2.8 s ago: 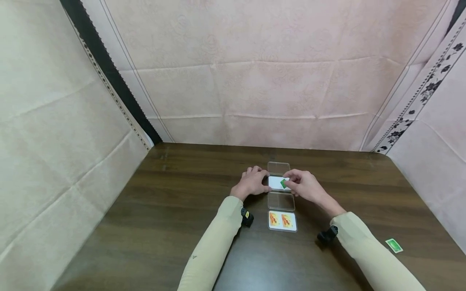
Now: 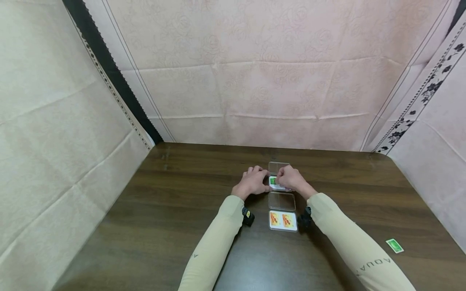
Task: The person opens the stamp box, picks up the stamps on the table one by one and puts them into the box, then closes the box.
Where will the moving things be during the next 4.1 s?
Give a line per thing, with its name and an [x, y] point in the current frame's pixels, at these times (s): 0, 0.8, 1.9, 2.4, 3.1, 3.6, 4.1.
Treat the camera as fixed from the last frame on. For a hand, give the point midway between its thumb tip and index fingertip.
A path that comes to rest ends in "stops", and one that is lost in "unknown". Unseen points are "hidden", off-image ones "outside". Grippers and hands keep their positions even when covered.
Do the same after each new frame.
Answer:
right hand: [275, 182] [282, 179] [303, 182] [313, 188] [331, 194] [344, 202] [360, 217]

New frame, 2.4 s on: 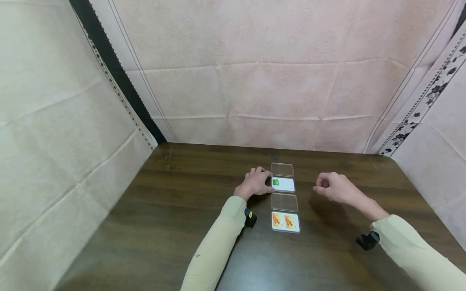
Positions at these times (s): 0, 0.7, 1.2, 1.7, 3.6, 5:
right hand: [315, 189] [334, 195] [347, 204] [363, 219] unknown

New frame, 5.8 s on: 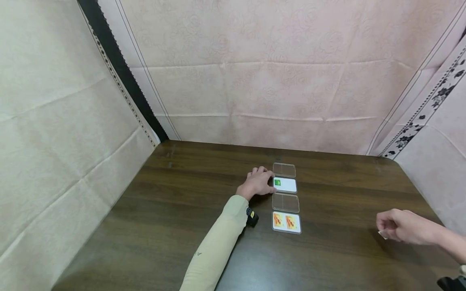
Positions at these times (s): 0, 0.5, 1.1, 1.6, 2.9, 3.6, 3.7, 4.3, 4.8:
green postage stamp: [383, 234] [371, 227] [359, 216] [343, 204] [311, 193] [300, 187] [298, 187] [292, 185] [290, 185]
right hand: [384, 234] [372, 226] [360, 215] [344, 203] [310, 193] [297, 186] [295, 185] [290, 182] [289, 182]

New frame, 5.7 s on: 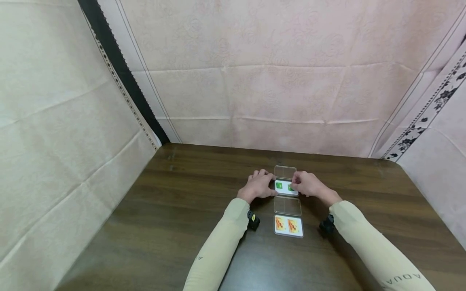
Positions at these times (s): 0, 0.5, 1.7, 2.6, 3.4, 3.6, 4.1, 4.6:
left hand: [275, 186] [276, 183] [276, 171] [279, 173] stops
right hand: [291, 186] [294, 184] [290, 172] stops

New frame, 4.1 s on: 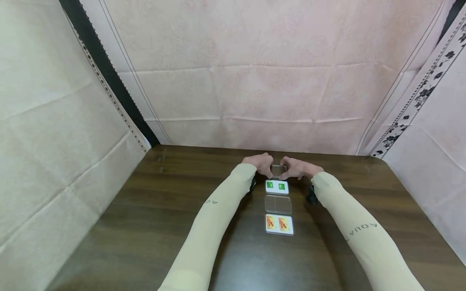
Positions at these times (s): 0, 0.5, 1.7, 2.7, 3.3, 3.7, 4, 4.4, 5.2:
clear plastic box lid: [277, 171] [277, 172] [278, 170] [278, 175] [277, 183] stops
left hand: [267, 174] [269, 175] [270, 170] [272, 177] [270, 183] stops
right hand: [278, 172] [278, 172] [280, 171] [281, 178] [279, 183] stops

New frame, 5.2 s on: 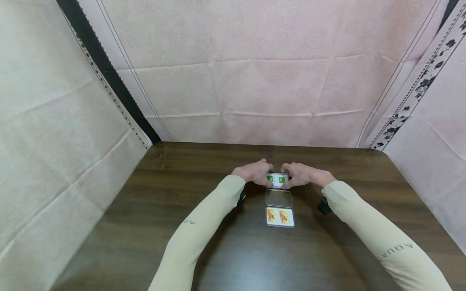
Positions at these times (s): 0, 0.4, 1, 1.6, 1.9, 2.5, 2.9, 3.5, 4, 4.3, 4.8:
left hand: [271, 178] [270, 176] [270, 183] [271, 190] [271, 194] [271, 196] [271, 197] stops
right hand: [280, 179] [282, 178] [284, 184] [282, 191] [283, 193] [284, 196] [282, 198] stops

